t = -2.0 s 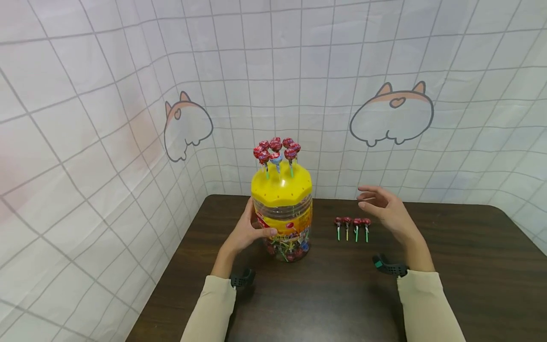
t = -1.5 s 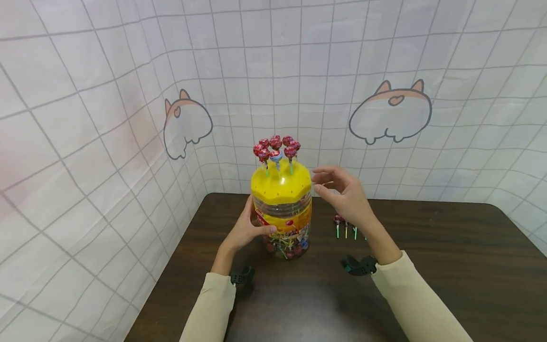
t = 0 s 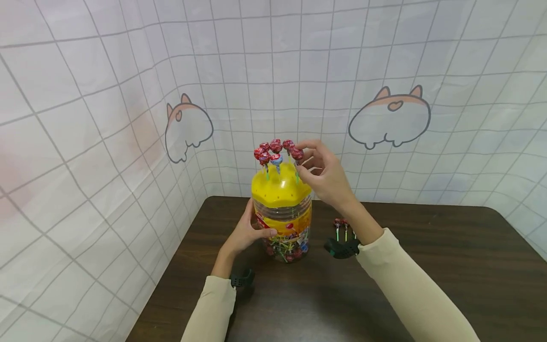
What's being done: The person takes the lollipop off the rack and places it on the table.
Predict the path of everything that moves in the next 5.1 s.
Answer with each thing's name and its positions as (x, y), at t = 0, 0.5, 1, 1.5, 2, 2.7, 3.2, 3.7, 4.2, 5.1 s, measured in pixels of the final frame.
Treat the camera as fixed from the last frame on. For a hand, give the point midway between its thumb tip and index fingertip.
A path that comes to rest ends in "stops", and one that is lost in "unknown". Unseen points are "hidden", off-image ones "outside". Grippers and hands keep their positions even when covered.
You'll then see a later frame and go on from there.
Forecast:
red lollipop with green stick: (297, 157) (325, 174) (349, 192) (355, 208) (359, 217) (373, 222) (374, 222) (373, 223) (371, 225) (369, 226)
right hand: (295, 158) (321, 174) (344, 192) (350, 208) (353, 216) (368, 219) (368, 219) (366, 221) (364, 222) (365, 212)

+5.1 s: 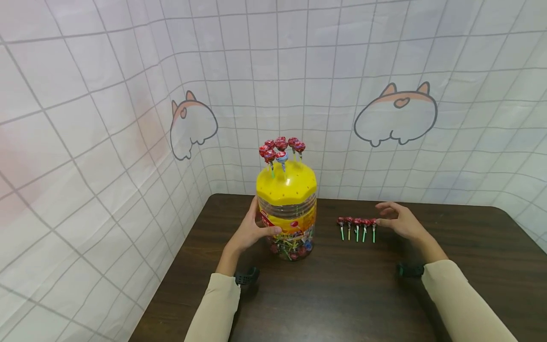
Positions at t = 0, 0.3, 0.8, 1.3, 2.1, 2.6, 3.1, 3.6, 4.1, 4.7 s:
blue lollipop with yellow stick: (281, 160) (281, 160) (281, 160) (281, 160) (285, 156) (299, 160) (316, 172) (341, 189) (360, 198) (377, 200)
right hand: (370, 211) (357, 190) (317, 169) (289, 161) (283, 156) (296, 160) (312, 173) (335, 189) (353, 196) (369, 199)

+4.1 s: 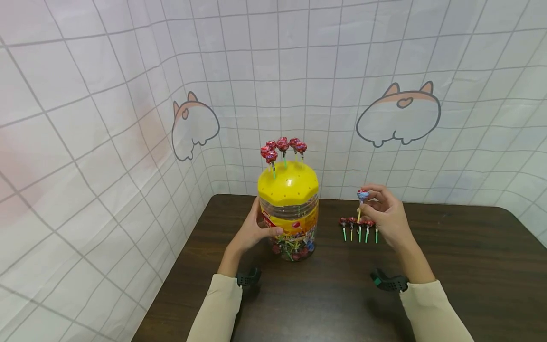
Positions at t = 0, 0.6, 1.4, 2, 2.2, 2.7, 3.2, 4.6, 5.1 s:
blue lollipop with yellow stick: (362, 199) (379, 201) (392, 214) (389, 223) (387, 223) (387, 223) (385, 223) (381, 226) (381, 226)
right hand: (355, 196) (372, 199) (384, 211) (380, 219) (379, 220) (380, 221) (379, 220) (378, 215) (346, 179)

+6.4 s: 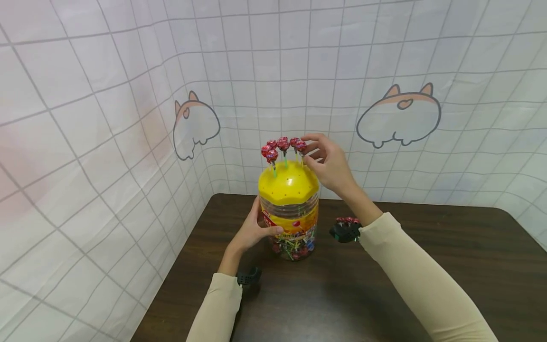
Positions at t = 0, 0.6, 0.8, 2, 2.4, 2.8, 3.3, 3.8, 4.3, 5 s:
red lollipop with yellow stick: (302, 148) (313, 139) (318, 144) (346, 190) (349, 212) (348, 227) (346, 240) (344, 242) stops
right hand: (301, 149) (309, 141) (314, 145) (340, 189) (343, 211) (343, 225) (341, 237) (338, 240) stops

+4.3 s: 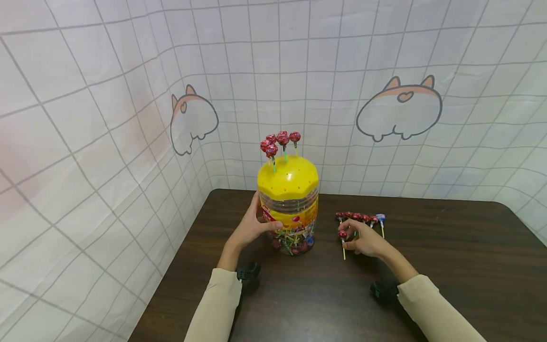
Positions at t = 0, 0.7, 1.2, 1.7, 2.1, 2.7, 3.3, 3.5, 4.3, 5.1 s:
red lollipop with yellow stick: (295, 140) (295, 140) (295, 140) (295, 140) (295, 140) (296, 140) (300, 133) (304, 135) (326, 164) (352, 196)
right hand: (337, 235) (338, 237) (338, 225) (310, 178) (298, 147) (295, 141) (297, 134) (299, 136) (319, 164) (345, 195)

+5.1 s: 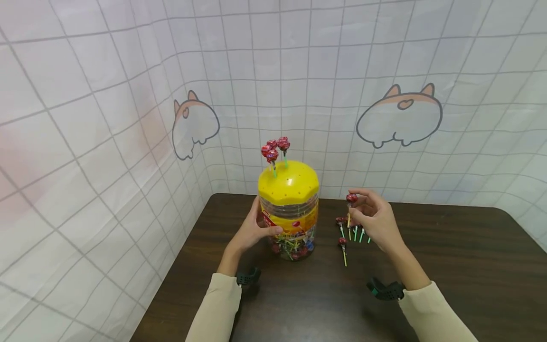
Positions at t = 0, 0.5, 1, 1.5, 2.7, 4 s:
red lollipop with yellow stick: (351, 201) (359, 214) (359, 223) (356, 234) (352, 242) (352, 246)
right hand: (345, 200) (352, 213) (354, 221) (350, 231) (347, 240) (347, 240)

